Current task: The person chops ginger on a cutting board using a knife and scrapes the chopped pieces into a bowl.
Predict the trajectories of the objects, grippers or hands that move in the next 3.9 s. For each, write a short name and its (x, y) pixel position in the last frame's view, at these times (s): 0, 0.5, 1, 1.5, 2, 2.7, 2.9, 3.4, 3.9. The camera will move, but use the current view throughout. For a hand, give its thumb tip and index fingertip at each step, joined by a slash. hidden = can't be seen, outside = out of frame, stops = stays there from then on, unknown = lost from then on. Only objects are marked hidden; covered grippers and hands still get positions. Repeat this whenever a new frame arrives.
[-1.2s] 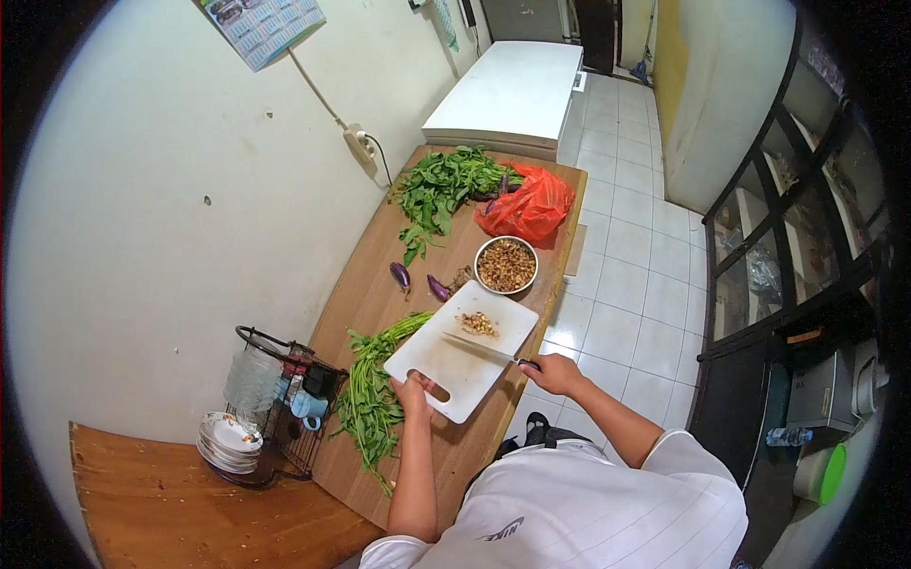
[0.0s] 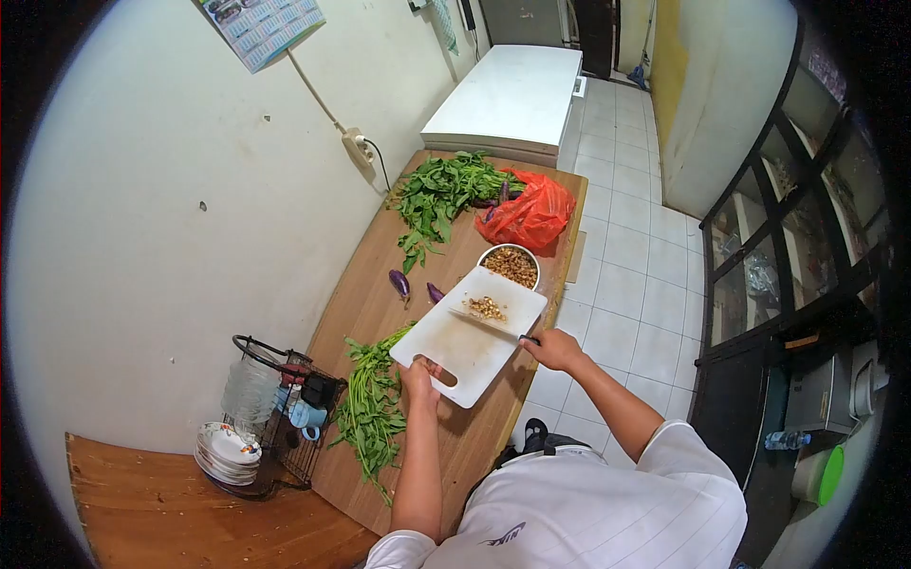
white plastic cutting board: (468, 336) (472, 331) (470, 325) (470, 329) (468, 331) (454, 371) (457, 403) (466, 405) (466, 405)
kitchen knife with black handle: (495, 327) (501, 312) (513, 279) (516, 282) (521, 285) (532, 307) (500, 357) (470, 402) (464, 398)
left hand: (424, 356)/(419, 350) (427, 349)/(419, 342) (428, 342)/(417, 331) (429, 346)/(419, 339) (427, 351)/(415, 339) (409, 399)/(398, 389) (415, 438)/(402, 431) (399, 391)/(390, 382) (426, 334)/(421, 326)
right hand: (522, 341)/(530, 344) (525, 325)/(536, 333) (534, 292)/(546, 300) (530, 298)/(544, 306) (539, 302)/(549, 309) (546, 323)/(555, 330) (527, 372)/(536, 375) (500, 419)/(503, 406) (494, 415)/(495, 400)

